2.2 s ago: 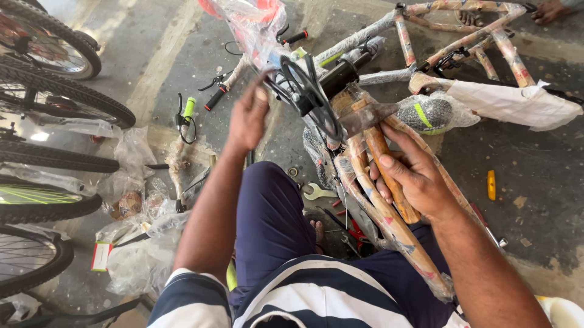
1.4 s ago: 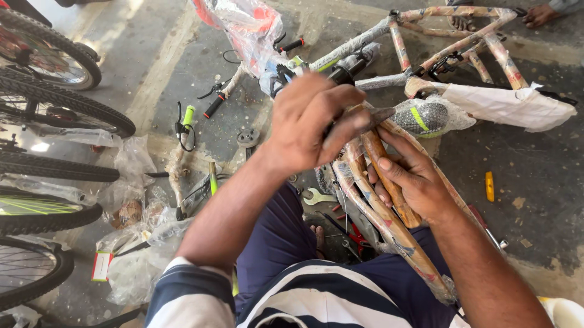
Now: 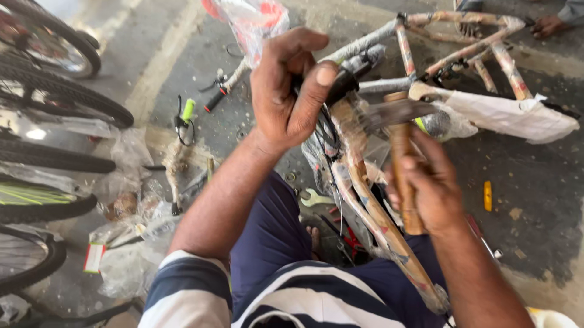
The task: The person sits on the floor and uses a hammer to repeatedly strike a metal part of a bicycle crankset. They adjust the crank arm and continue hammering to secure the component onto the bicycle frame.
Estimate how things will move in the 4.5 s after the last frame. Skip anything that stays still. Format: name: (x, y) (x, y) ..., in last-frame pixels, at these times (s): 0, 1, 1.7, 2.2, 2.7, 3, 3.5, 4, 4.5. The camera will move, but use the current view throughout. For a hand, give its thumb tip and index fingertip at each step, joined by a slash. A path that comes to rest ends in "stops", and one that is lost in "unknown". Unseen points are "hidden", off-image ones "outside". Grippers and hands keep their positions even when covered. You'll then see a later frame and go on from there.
wooden-handled hammer: (401, 155) (376, 168) (376, 166) (378, 167) (380, 165) (378, 164) (381, 166) (424, 162) (428, 154)
wrapped bicycle frame with red fork: (347, 123) (343, 119) (344, 116) (348, 116) (350, 115) (349, 113) (352, 113) stops
black crankset with chainring: (324, 123) (307, 110) (308, 108) (310, 107) (319, 104) (313, 106) (341, 99) (330, 103) (328, 104)
left hand: (326, 68)/(317, 40) (299, 146)/(306, 154) (281, 106)/(291, 94) (243, 67)/(225, 73) (259, 150)/(320, 140) (276, 111)/(277, 93) (259, 94)/(292, 97) (274, 37)/(284, 40) (274, 29)/(281, 42)
right hand: (407, 164)/(405, 124) (382, 177)/(377, 140) (382, 174)/(377, 137) (384, 173)/(379, 136) (386, 173)/(381, 138) (386, 172)/(380, 136) (389, 174)/(383, 139) (431, 165)/(419, 139) (431, 153)/(437, 123)

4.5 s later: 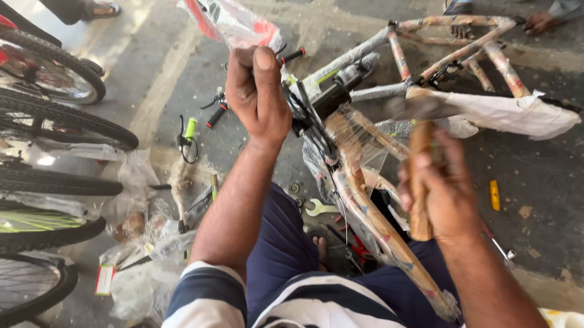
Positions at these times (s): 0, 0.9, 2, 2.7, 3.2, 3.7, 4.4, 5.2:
wooden-handled hammer: (421, 159) (373, 169) (370, 169) (414, 219) hidden hidden hidden (392, 253)
wrapped bicycle frame with red fork: (343, 128) (339, 121) (338, 120) (334, 113) (377, 105) (401, 97) (397, 108) (405, 103)
black crankset with chainring: (310, 120) (303, 116) (302, 117) (360, 97) stops
left hand: (261, 52)/(268, 62) (233, 81)/(249, 69) (313, 173)/(312, 161) (260, 144)/(266, 139) (259, 118)/(265, 112) (309, 89)/(319, 86) (307, 90)/(308, 93) (314, 81)/(320, 94)
right hand: (423, 158)/(427, 128) (381, 178)/(374, 143) (377, 176)/(371, 142) (391, 232)/(399, 196) (465, 219)/(477, 208) (411, 200)/(424, 197) (415, 257)/(431, 253) (477, 189)/(484, 189)

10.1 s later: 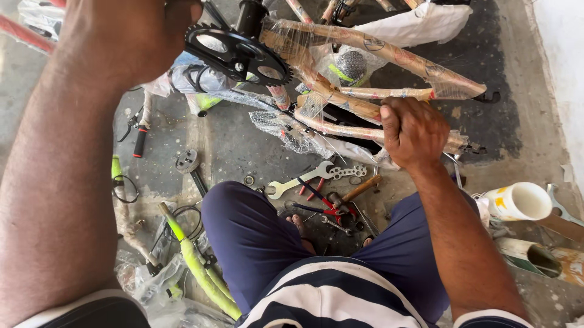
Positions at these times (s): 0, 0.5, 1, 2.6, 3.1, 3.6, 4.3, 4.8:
wrapped bicycle frame with red fork: (290, 50) (285, 53) (285, 51) (295, 49) (289, 60) (291, 69) (275, 49) (278, 46)
black crankset with chainring: hidden hidden hidden (248, 56) hidden hidden (232, 49) (232, 49)
right hand: (385, 104)/(387, 106) (381, 105)/(385, 107) (382, 106)/(386, 107) (388, 109)/(391, 106) (381, 116)/(384, 120) (381, 120)/(384, 124) (396, 116)/(398, 117) (387, 108)/(394, 102)

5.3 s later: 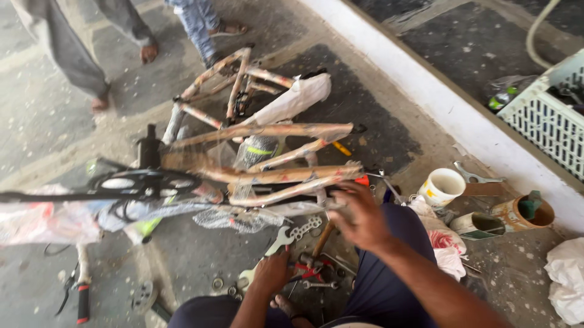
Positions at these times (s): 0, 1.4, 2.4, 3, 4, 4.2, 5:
wrapped bicycle frame with red fork: (187, 162) (190, 164) (186, 164) (186, 167) (200, 169) stops
small red-handled pliers: (271, 269) (271, 269) (271, 269) (271, 269) (271, 269) (269, 271) (262, 276)
left hand: (299, 268)/(291, 253) (284, 145)/(261, 127) (280, 154)/(258, 131) (280, 154)/(259, 131) (292, 201)/(285, 195) (291, 227)/(281, 227) (268, 246)/(261, 243)
right hand: (335, 212)/(341, 195) (381, 218)/(385, 211) (300, 191)/(309, 190) (312, 192)/(307, 192) (314, 245)/(321, 235) (313, 247)/(316, 235) (271, 271)/(270, 267)

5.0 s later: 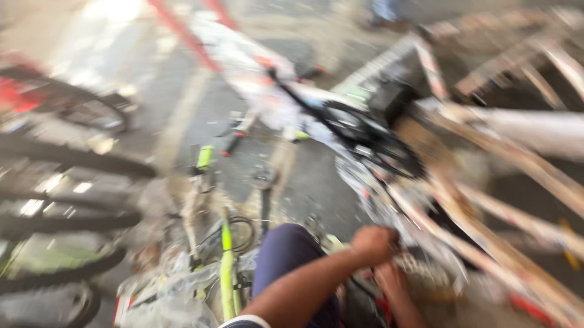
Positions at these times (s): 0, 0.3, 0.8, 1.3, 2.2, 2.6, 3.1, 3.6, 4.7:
wrapped bicycle frame with red fork: (429, 150) (429, 150) (429, 150) (429, 150) (416, 139) (412, 133) (413, 137) (452, 141) (451, 155)
black crankset with chainring: (372, 138) (372, 138) (372, 138) (372, 138) (372, 138) (372, 138) (372, 138) (372, 138) (381, 126)
small red-handled pliers: (387, 281) (382, 278) (407, 279) (443, 305) hidden hidden hidden (408, 315) hidden
left hand: (400, 252)/(394, 242) (406, 256)/(396, 247) (430, 240)/(415, 217) (470, 291)/(463, 254) (521, 311)/(517, 273) (520, 312)/(512, 275) (519, 321)/(511, 270) (486, 285)/(483, 258) (327, 122)/(326, 116)
right hand: (373, 262)/(374, 257) (380, 266)/(383, 260) (397, 271)/(407, 264) (420, 282)/(431, 268) (449, 269)/(458, 252) (424, 257)/(442, 243) (424, 264)/(433, 250) (394, 306)/(410, 299) (408, 305)/(417, 294)

